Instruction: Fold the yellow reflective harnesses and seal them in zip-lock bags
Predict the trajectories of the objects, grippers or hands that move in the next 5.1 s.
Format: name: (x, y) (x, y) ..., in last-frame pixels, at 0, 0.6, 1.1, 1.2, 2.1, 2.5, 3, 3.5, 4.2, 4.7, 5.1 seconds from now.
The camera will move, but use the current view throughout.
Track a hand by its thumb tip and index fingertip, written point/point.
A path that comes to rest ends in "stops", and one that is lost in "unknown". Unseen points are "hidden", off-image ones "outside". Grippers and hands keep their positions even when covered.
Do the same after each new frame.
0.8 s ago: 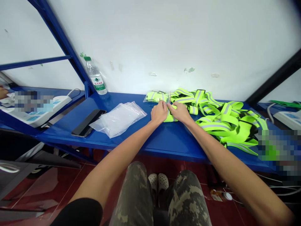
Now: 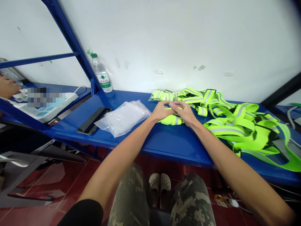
folded yellow reflective harness: (171, 118) (171, 114) (171, 110) (173, 110) (177, 108) (182, 104) (179, 109) (180, 109) (181, 107) (182, 108) (181, 106)
clear zip-lock bag: hidden hidden (127, 115) (133, 112) (141, 104) (152, 104) (149, 95) (155, 88) (161, 95) (162, 102) (164, 102)
stack of clear zip-lock bags: (123, 118) (123, 118) (123, 118) (130, 113) (136, 110) stops
left hand: (177, 111)/(175, 105) (178, 105)/(171, 100) (149, 104)/(146, 94) (154, 107)/(154, 96) (160, 104)/(160, 95) (168, 106)/(165, 101) (166, 103)/(165, 98) (170, 104)/(174, 99) (174, 103)/(173, 99) (180, 115)/(184, 101) (180, 113)/(181, 99)
right hand: (170, 104)/(171, 105) (167, 114)/(170, 106) (168, 112)/(174, 106) (169, 112)/(175, 106) (175, 106)/(182, 102) (183, 100)/(184, 99) (176, 106)/(182, 102) (172, 110)/(179, 102) (177, 104)/(183, 101) (181, 101)/(186, 100) (180, 105)/(188, 100)

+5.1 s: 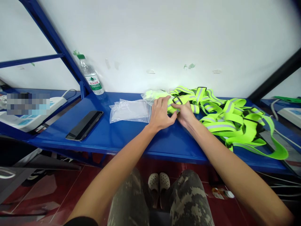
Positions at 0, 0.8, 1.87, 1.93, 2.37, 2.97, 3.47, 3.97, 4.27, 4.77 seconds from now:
folded yellow reflective harness: (173, 105) (166, 105) (166, 105) (166, 105) (167, 104) (167, 105) (166, 106) (164, 103) (167, 106) (166, 103)
left hand: (173, 112)/(172, 98) (162, 111)/(165, 96) (163, 108)/(166, 100) (164, 106)/(166, 99) (170, 108)/(173, 99) (168, 105)/(170, 99) (173, 111)/(173, 105) (166, 106)/(169, 100) (175, 113)/(175, 103) (168, 108)/(172, 102)
right hand: (172, 104)/(179, 98) (168, 103)/(171, 100) unknown

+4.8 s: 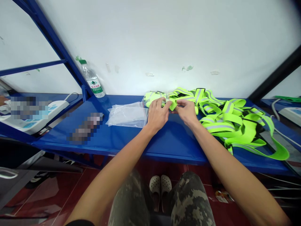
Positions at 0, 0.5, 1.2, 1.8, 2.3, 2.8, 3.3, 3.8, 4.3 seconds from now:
folded yellow reflective harness: (165, 105) (163, 106) (158, 104) (157, 104) (159, 106) stops
left hand: (167, 110)/(171, 103) (171, 113)/(169, 105) (161, 109)/(162, 104) (158, 111)/(160, 107) (168, 113)/(165, 104) (165, 111)/(168, 104) (170, 114)/(168, 106) (165, 111)/(167, 106) (168, 113)/(173, 103)
right hand: (170, 105)/(173, 103) (172, 105)/(172, 104) (170, 105)/(168, 106) (170, 108)/(168, 107) (168, 108)/(173, 106) (170, 107)/(175, 106) (172, 109)/(176, 105) (168, 108)/(175, 105) (173, 110)/(173, 108)

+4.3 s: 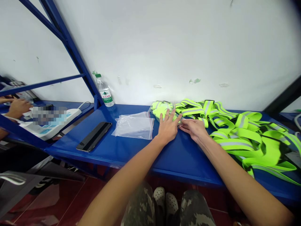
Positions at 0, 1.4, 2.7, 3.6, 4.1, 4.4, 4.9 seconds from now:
left hand: (176, 125)/(182, 114) (178, 123)/(178, 113) (185, 110)/(176, 103) (181, 108)/(178, 104) (182, 110)/(177, 107) (181, 108)/(179, 107) (183, 109)/(180, 105)
right hand: (181, 122)/(181, 120) (182, 121)/(183, 120) (185, 111)/(183, 113) (184, 113)/(183, 114) (184, 113)/(182, 116) (184, 113)/(183, 114) (184, 113)/(183, 114)

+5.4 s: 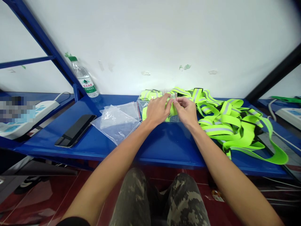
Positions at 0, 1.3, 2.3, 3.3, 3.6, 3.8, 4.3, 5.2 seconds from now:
clear zip-lock bag: (160, 108) (158, 107) stops
left hand: (173, 100)/(171, 97) (167, 96)/(166, 93) (163, 93)/(161, 91) (168, 96)/(159, 90) (166, 98)/(160, 90) (166, 98)/(159, 90) (169, 98)/(161, 91) (168, 101)/(161, 90)
right hand: (174, 100)/(173, 102) (172, 101)/(171, 103) (170, 102)/(171, 105) (170, 106)/(170, 102) (170, 105)/(170, 102) (170, 105)/(171, 104) stops

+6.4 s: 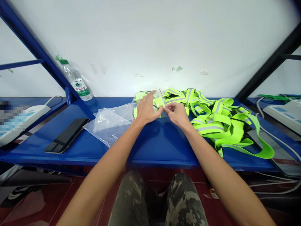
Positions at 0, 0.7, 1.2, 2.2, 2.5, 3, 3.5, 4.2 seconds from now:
left hand: (161, 107)/(156, 91) (161, 106)/(156, 91) (162, 106)/(157, 90) (166, 110)/(163, 93) (166, 110)/(164, 93) (165, 108)/(161, 92) (162, 106)/(159, 91) (159, 103)/(153, 89)
right hand: (163, 109)/(164, 110) (164, 107)/(164, 108) (165, 107)/(164, 107) (168, 107)/(166, 104) (167, 106)/(167, 102) (166, 106)/(166, 109) (165, 106)/(167, 111) (165, 106)/(165, 109)

